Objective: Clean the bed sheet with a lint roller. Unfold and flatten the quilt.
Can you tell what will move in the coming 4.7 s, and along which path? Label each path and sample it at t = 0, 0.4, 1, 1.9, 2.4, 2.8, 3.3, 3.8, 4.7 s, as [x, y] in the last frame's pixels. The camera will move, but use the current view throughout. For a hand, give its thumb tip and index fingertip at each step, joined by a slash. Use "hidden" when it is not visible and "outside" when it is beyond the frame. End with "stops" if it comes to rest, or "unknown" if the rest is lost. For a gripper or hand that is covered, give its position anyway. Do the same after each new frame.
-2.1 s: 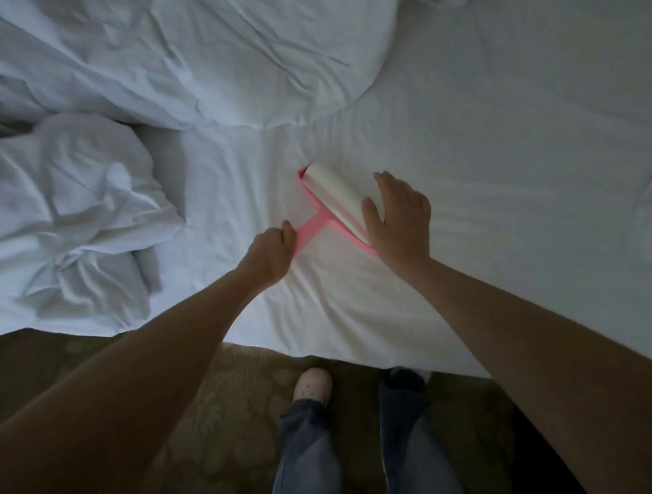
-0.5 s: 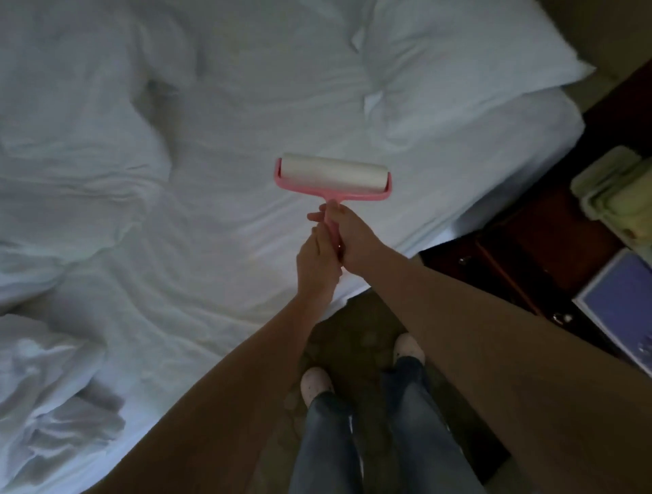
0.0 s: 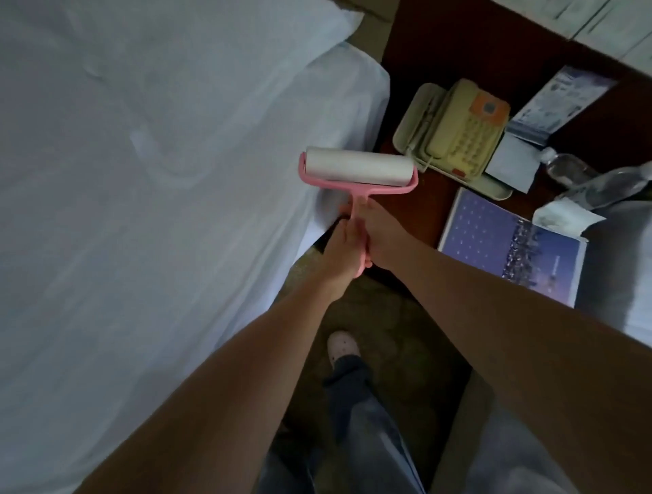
pink lint roller: [359, 182] [412, 169] [408, 187] [403, 191] stops
left hand: [358, 215]/[372, 238] [410, 192]/[411, 198] [404, 209]/[398, 223] [287, 206]/[295, 231] outside outside unknown
right hand: [352, 199]/[342, 206] [406, 180]/[401, 182] [404, 200]/[401, 208] [314, 192]/[314, 209] outside outside outside unknown

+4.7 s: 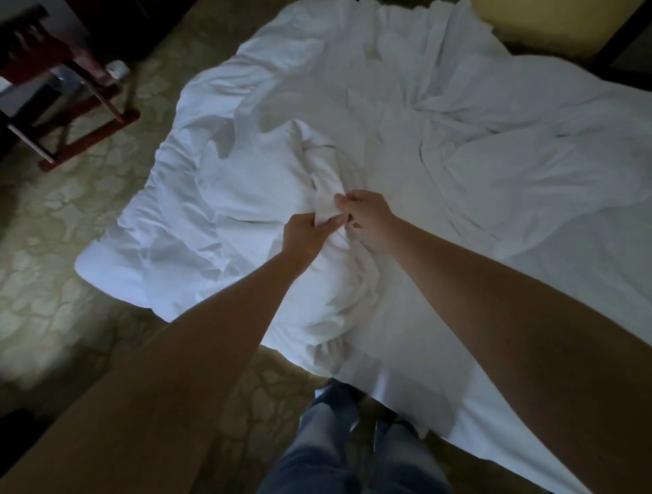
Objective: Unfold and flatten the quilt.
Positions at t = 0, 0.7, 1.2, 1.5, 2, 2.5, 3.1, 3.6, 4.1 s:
white quilt: [341, 158] [325, 174] [320, 181] [327, 183] [339, 177] [359, 186] [362, 190] [395, 185] [406, 171]
left hand: [345, 214]/[332, 238] [348, 244]/[319, 227] [352, 259]/[310, 227] [356, 237]/[296, 213] [522, 241]/[464, 243] [553, 303]/[496, 288] [597, 304]/[577, 340] [585, 313]/[570, 317] outside
right hand: [336, 197]/[341, 212] [351, 250]/[380, 248] [353, 270]/[357, 279] [385, 251]/[389, 262] [507, 274]/[541, 285] [578, 351]/[567, 361] [600, 337]/[595, 337] outside outside

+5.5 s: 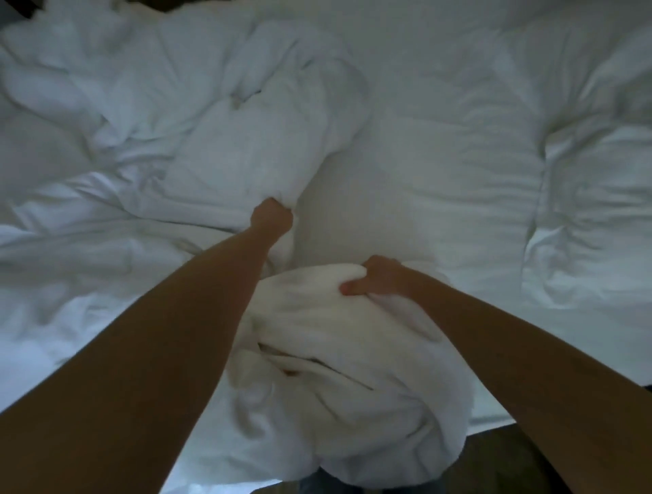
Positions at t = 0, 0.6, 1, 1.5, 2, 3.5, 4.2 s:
white quilt: [173, 219] [329, 159] [302, 150] [406, 244] [300, 203] [296, 488] outside
right hand: [338, 287]/[356, 280] outside/[641, 178] [578, 230]/[563, 237] outside/[642, 213] [583, 234]/[560, 207] outside outside

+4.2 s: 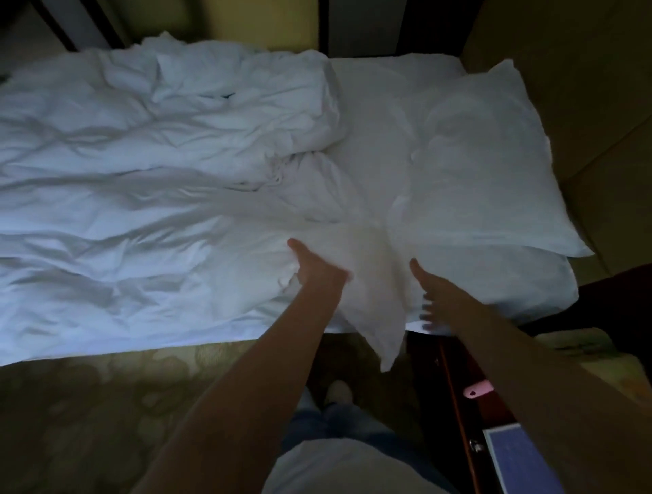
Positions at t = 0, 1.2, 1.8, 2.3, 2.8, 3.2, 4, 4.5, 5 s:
white quilt: [178, 194] [171, 209] [179, 202] [179, 202] [213, 176] [206, 165] [202, 160] [175, 150] [186, 134]
left hand: [300, 233]/[314, 256] [266, 315]/[283, 336] [288, 247]/[295, 258] [298, 155]/[298, 163] [309, 120]/[304, 117] [291, 145]/[290, 150] [285, 105]/[283, 114] [235, 99]/[230, 113] [285, 106]/[262, 117]
right hand: [405, 260]/[413, 291] [382, 293]/[402, 299] [365, 249]/[367, 254] [334, 156]/[337, 156] [339, 135]/[341, 135] [312, 81]/[308, 104] [306, 138]/[303, 145] [290, 116]/[297, 132] [307, 102]/[313, 115]

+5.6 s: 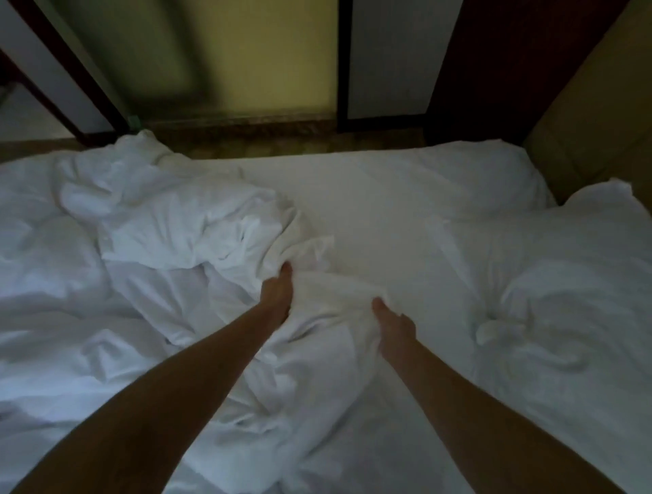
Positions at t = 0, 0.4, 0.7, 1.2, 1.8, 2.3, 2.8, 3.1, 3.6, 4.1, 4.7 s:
white quilt: [173, 306] [314, 223] [249, 222] [246, 241] [230, 240] [224, 269] [176, 281] [191, 279] [185, 282] [290, 137] [319, 237]
left hand: [290, 261]/[285, 281] [399, 95]/[369, 85] [357, 242]/[330, 222] [357, 318]/[334, 324] [335, 198]/[296, 211] [333, 304]/[319, 313] [279, 259]/[268, 266] [330, 227]/[282, 239] [250, 276]/[265, 295] [447, 44]/[448, 68] [438, 244]/[397, 228]
right hand: [370, 297]/[382, 311] [434, 145]/[436, 162] [417, 245]/[428, 256] [368, 221]/[396, 211] [372, 336]/[370, 343] [343, 227]/[353, 233] [314, 259]/[326, 261] [307, 281]/[317, 289] [296, 295]/[321, 288] [491, 92]/[498, 99] [461, 266]/[471, 273]

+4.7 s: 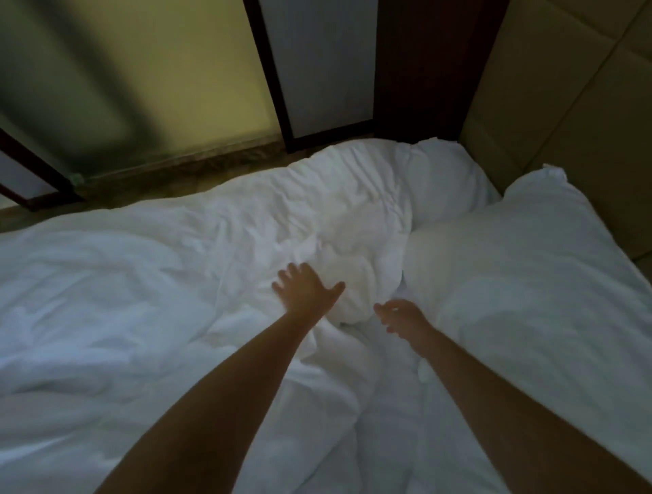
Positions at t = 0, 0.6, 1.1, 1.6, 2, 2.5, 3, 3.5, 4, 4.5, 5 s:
white quilt: [194, 306] [233, 349] [173, 396] outside [177, 488] [215, 426] [182, 469] [187, 458] outside outside outside
left hand: [343, 285]/[300, 271] [280, 248]/[277, 278] outside/[283, 490] outside outside [341, 481]/[320, 467] outside outside outside outside outside
right hand: [373, 308]/[380, 318] [368, 369]/[390, 335] outside outside outside outside/[415, 493] outside outside outside outside outside

